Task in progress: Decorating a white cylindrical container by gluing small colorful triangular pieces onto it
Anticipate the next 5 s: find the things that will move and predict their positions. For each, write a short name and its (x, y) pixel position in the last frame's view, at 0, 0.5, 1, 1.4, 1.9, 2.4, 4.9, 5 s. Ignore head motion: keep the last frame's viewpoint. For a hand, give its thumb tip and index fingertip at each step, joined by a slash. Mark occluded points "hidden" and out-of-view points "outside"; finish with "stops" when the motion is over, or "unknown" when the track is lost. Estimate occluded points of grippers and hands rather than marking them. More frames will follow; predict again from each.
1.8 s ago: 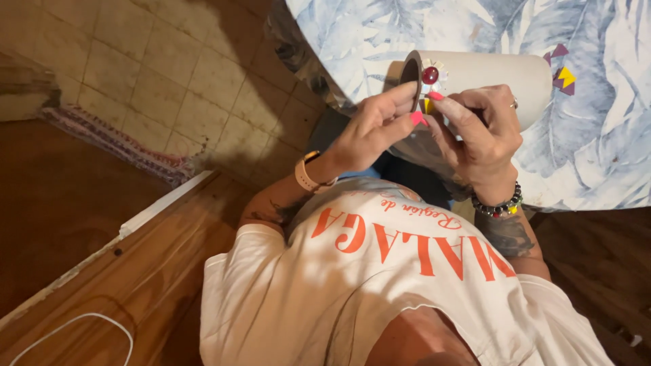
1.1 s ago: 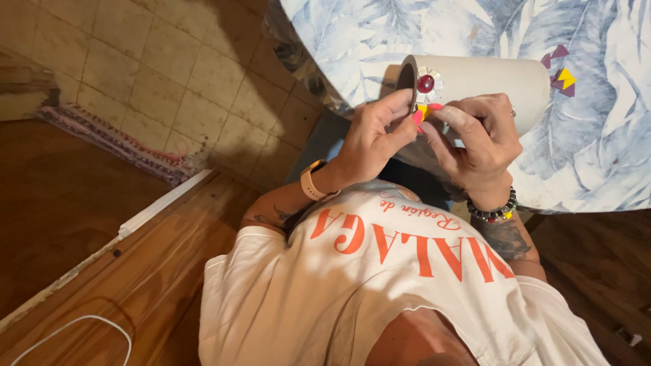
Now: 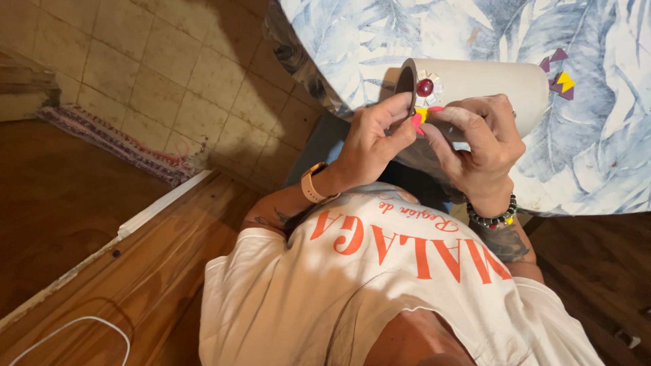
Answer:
white cylindrical container: (475, 91) (473, 91) (471, 92) (471, 91) (473, 94) (476, 98) (504, 85) (501, 81)
yellow triangular piece: (422, 114) (421, 114) (420, 113) (420, 113) (422, 114) (421, 114) (437, 97) (435, 95)
left hand: (416, 121)/(434, 112) (416, 119)/(434, 114) (415, 118)/(428, 123) (413, 122)/(422, 125) (419, 122)/(430, 115) (430, 123)/(417, 132) (457, 101)/(460, 94) (451, 100)/(453, 94)
right hand: (423, 120)/(438, 110) (421, 120)/(438, 111) (419, 119)/(437, 110) (420, 118)/(437, 111) (449, 127)/(474, 111) (462, 130)/(478, 113) unknown

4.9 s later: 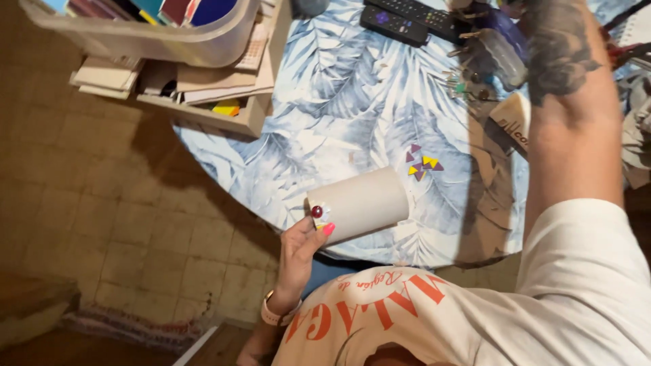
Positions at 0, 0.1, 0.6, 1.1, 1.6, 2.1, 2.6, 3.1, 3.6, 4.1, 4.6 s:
white cylindrical container: (359, 204) (358, 201) (355, 209) (343, 219) stops
yellow triangular piece: (320, 226) (321, 224) (322, 229) (318, 238) stops
thin wooden skewer: hidden hidden hidden (363, 199) (377, 199) (383, 209) (375, 209) (379, 209) stops
left hand: (333, 224)/(337, 218) (331, 224)/(334, 218) (329, 232)/(328, 236) (326, 240)/(300, 254) (325, 241)/(306, 256) (323, 242)/(315, 252) (322, 241)/(317, 250) (323, 241)/(324, 244) (321, 241)/(326, 241) (322, 241)/(328, 239) (323, 241)/(330, 237)

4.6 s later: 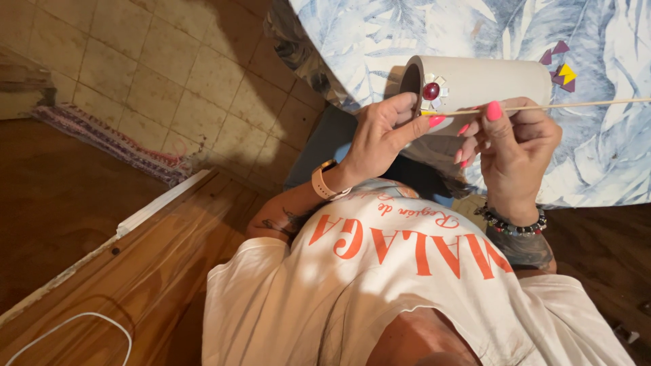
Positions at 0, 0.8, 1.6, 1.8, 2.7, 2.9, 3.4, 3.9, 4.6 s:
white cylindrical container: (477, 94) (490, 103) (495, 105) (482, 100) stops
thin wooden skewer: (546, 107) (541, 142) outside stops
left hand: (436, 120)/(438, 118) (395, 96)/(448, 102) (417, 99)/(430, 131) (416, 103)/(432, 117) (417, 103)/(433, 109) (419, 104)/(435, 112) (418, 105)/(432, 112) stops
right hand: (490, 106)/(480, 121) (650, 127)/(634, 121) (441, 133)/(458, 115) (426, 125)/(443, 107) (425, 123)/(444, 122) (425, 121)/(444, 122) (427, 120)/(446, 120) stops

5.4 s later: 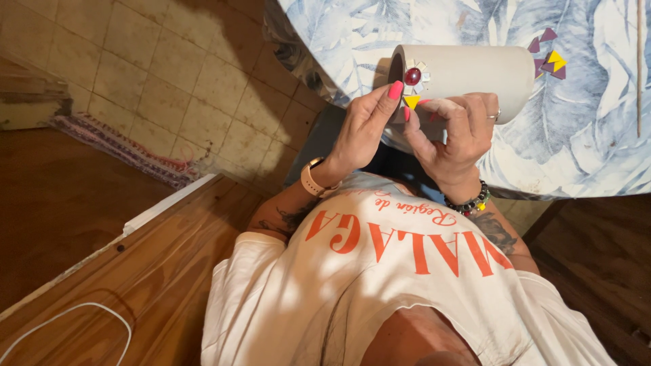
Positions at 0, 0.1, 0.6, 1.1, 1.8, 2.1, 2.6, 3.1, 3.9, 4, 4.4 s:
white cylindrical container: (463, 83) (463, 84) (463, 84) (464, 84) (465, 85) (465, 84) (465, 80) (471, 74) (468, 48) (463, 29) outside
yellow triangular piece: (412, 102) (412, 102) (411, 102) (412, 101) (412, 103) (415, 100) (424, 89) (432, 71) (415, 45) (409, 26) outside
yellow triangular piece: (559, 63) (559, 63) (559, 63) (559, 63) (559, 63) (559, 63) (569, 58) (563, 63) (562, 78) (564, 74) (562, 90)
left hand: (395, 87)/(414, 104) (395, 88)/(415, 103) (393, 91)/(412, 102) (389, 94)/(409, 101) (407, 109)/(427, 94) (419, 122)/(429, 85) (427, 122)/(433, 100) (427, 123)/(430, 95) (424, 95)/(418, 81) (420, 80)/(417, 55) (379, 23)/(372, 2)
right hand: (406, 102)/(427, 100) (407, 102)/(428, 101) (408, 107)/(431, 101) (416, 114)/(418, 106) (499, 109)/(501, 103) (630, 75)/(636, 70) (570, 64)/(580, 53) (565, 68)/(574, 70) (569, 69)/(574, 75) (572, 68)/(578, 74) (559, 85)/(570, 84)

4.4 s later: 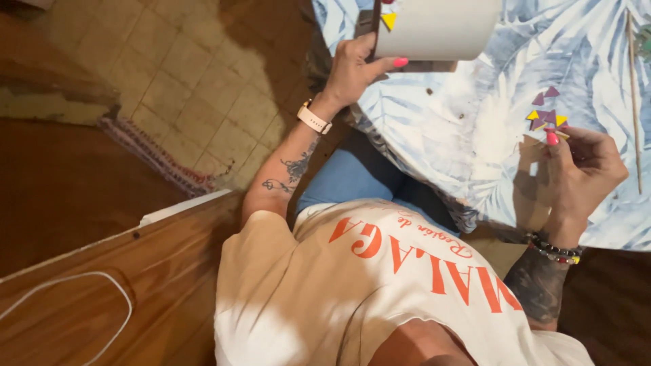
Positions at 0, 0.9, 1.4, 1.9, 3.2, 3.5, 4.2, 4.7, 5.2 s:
white cylindrical container: (435, 24) (417, 17) stops
yellow triangular piece: (389, 20) (377, 5) stops
yellow triangular piece: (556, 132) (569, 174) (568, 194) (586, 202) (594, 223) (593, 224) (594, 225) (597, 228) (596, 232)
left hand: (404, 60)/(400, 45) (566, 198)/(580, 168) (575, 201)/(583, 194) (587, 213)/(596, 193) (602, 235)/(608, 217) (598, 236)/(607, 218) (600, 237)/(609, 221) (601, 238)/(610, 224) (597, 240)/(612, 226)
right hand: (556, 131)/(565, 131) (574, 180)/(618, 180) (636, 192)/outside unknown

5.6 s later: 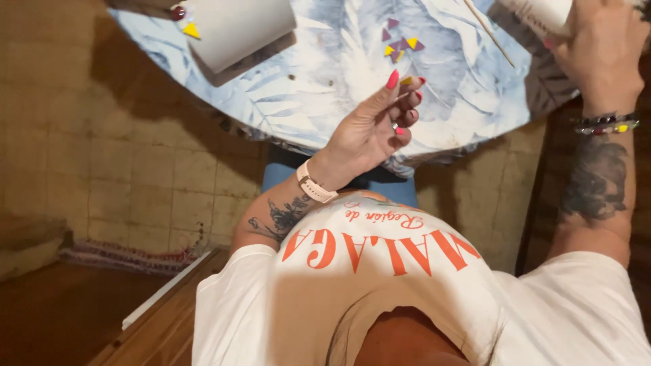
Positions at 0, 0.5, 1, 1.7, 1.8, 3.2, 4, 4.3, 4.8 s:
white cylindrical container: (236, 24) (236, 24) (236, 24) (236, 24) (236, 24) outside (306, 19) (420, 46) (469, 93)
yellow triangular piece: (191, 30) (191, 30) (191, 30) (191, 30) (191, 30) (218, 46) (268, 52) (368, 67) (418, 98)
yellow triangular piece: (407, 81) (357, 61) (295, 52) (241, 59) (231, 57) (198, 8) (278, 36) (386, 55) (438, 91)
left hand: (394, 83)/(419, 84) (342, 60)/(369, 68) (290, 51)/(318, 60) (237, 63)/(257, 76) (229, 61)/(251, 78) (223, 60)/(210, 37) (278, 65)/(272, 60) (375, 82)/(373, 82) (434, 119)/(432, 110)
right hand: (557, 41)/(582, 28) (366, 66)/(366, 34) (294, 44)/(283, 36) (235, 44)/(228, 36) (222, 39)/(214, 35) (205, 6)/(209, 4) (298, 23)/(304, 5) (396, 56)/(404, 36) (458, 76)/(471, 54)

